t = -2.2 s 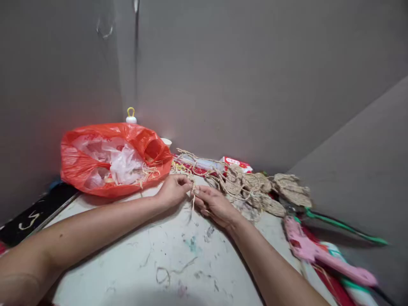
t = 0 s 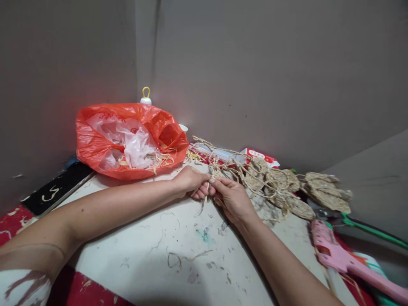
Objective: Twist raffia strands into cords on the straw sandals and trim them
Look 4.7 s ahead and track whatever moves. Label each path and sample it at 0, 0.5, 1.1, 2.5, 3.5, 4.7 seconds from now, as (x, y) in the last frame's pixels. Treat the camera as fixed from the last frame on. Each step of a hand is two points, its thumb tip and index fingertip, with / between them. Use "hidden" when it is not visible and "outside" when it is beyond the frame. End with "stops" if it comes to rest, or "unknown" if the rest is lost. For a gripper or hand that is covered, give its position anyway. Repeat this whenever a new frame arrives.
left hand: (213, 176)/(213, 191) (201, 166)/(198, 175) (210, 166)/(212, 166) (218, 185)/(216, 188) (210, 182)/(205, 185) (212, 183)/(209, 188)
right hand: (208, 177)/(211, 188) (212, 183)/(216, 187) (214, 182)/(224, 186) (213, 184)/(219, 190) (206, 186)/(216, 193) (208, 187)/(217, 196)

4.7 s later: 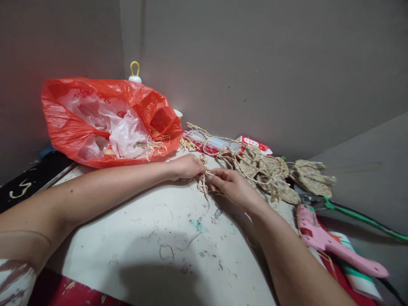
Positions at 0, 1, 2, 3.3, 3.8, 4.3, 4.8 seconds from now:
right hand: (202, 177)/(211, 185) (197, 184)/(200, 195) (200, 168)/(207, 176) (202, 170)/(212, 179) (206, 173)/(209, 176) (206, 174)/(209, 179) (202, 176)/(207, 183)

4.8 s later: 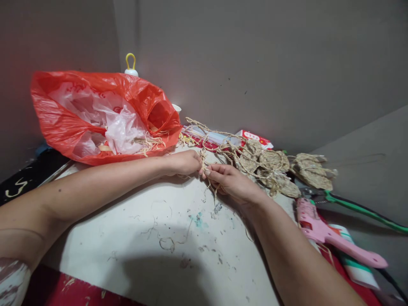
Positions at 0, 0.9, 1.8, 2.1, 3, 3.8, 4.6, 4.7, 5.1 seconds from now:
left hand: (202, 170)/(203, 177) (203, 170)/(200, 173) (207, 167)/(201, 169) (209, 168)/(202, 175) (202, 163)/(196, 167) (168, 142)/(171, 146) (196, 252)/(185, 235) (186, 242)/(185, 241) (172, 237)/(176, 236)
right hand: (201, 171)/(206, 178) (201, 175)/(204, 186) (221, 159)/(222, 171) (201, 164)/(204, 175) (204, 162)/(216, 173) (202, 163)/(212, 174) (203, 164)/(215, 174) (203, 164)/(216, 173) (205, 162)/(217, 171)

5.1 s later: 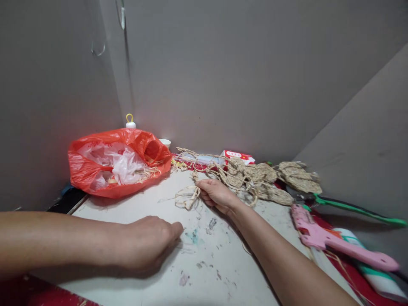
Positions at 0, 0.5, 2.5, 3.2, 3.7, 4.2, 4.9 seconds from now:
pale raffia strand: hidden hidden hidden (155, 161) (155, 165) (163, 202) (160, 197)
left hand: (168, 250)/(171, 250) (204, 262)/(201, 266) (155, 168)/(155, 170) (157, 155)/(154, 157) (158, 164)/(157, 161) (154, 199)/(155, 204) (157, 190)/(159, 194)

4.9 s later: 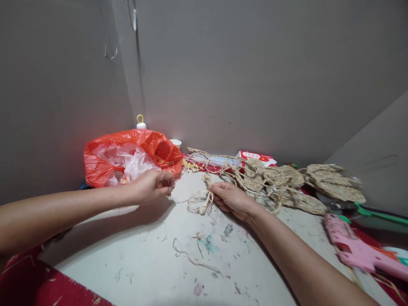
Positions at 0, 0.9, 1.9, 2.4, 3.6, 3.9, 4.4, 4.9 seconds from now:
twisted raffia cord with loose ends: (207, 195) (208, 191) (204, 192) (207, 189) (211, 187) (209, 188) (207, 192) (204, 193)
left hand: (168, 191)/(171, 195) (208, 190)/(205, 189) (204, 190)/(205, 190) (206, 191)/(208, 196) (210, 198)/(212, 191) (211, 197)/(210, 180) (210, 193)/(211, 195) (202, 192)/(206, 190)
right hand: (204, 186)/(218, 195) (205, 185)/(218, 195) (202, 189)/(210, 198) (204, 190)/(209, 200) (202, 189)/(212, 198) (205, 187)/(210, 193) (205, 189)/(208, 193) (204, 192)/(205, 193)

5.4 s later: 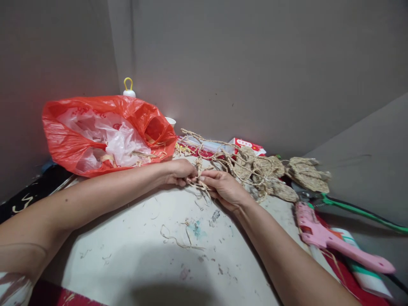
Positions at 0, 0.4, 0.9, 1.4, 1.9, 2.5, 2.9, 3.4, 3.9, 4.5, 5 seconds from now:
left hand: (197, 178)/(197, 177) (203, 176)/(199, 180) (204, 179)/(199, 181) (205, 174)/(201, 182) (201, 176)/(199, 184) (201, 175)/(200, 183) (202, 175)/(200, 182) stops
right hand: (197, 178)/(197, 179) (198, 177)/(202, 177) (200, 179)/(204, 176) (201, 175)/(199, 179) (203, 180)/(207, 185) (218, 172)/(219, 172) (204, 188)/(208, 194) (211, 177)/(214, 178) (232, 166)/(235, 167) (215, 175)/(218, 176) (208, 184)/(205, 181)

